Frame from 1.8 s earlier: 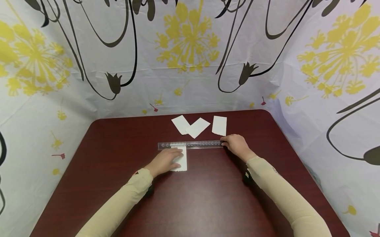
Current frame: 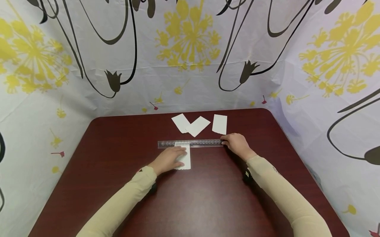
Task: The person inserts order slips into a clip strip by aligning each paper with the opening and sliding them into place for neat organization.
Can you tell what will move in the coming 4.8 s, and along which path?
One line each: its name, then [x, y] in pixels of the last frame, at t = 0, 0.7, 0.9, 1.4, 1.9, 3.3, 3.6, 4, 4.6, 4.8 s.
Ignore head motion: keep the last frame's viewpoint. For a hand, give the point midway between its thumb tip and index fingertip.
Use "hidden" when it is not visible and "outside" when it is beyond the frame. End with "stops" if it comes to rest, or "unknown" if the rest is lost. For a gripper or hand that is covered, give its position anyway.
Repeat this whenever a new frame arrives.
white paper order slip: [183, 156] [185, 156] [184, 156] [184, 156] [186, 156] [188, 156] [188, 156] [189, 156] stops

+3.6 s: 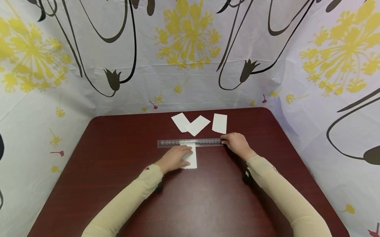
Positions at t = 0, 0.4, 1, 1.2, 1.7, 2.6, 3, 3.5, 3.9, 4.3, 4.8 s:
white paper order slip: [188, 155] [189, 155] [191, 155] [191, 155] [192, 155] [194, 155] [196, 155] [197, 154] stops

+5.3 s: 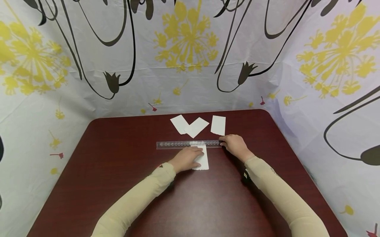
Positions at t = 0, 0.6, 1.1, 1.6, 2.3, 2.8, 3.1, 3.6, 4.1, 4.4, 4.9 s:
white paper order slip: [200, 157] [201, 157] [202, 156] [204, 156] [205, 157] [206, 157] [207, 157] [208, 157] [209, 157] stops

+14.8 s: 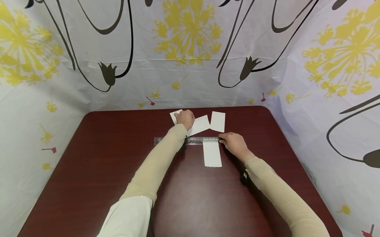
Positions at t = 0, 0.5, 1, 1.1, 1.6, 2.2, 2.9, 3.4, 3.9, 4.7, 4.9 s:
white paper order slip: [198, 125] [195, 123] [185, 121] [183, 122] [177, 121] [165, 125] [157, 130] [152, 132] [145, 137] [143, 144] [143, 146]
left hand: [197, 120] [193, 118] [183, 116] [181, 116] [173, 117] [161, 124] [153, 129] [147, 133] [140, 137] [139, 144] [139, 146]

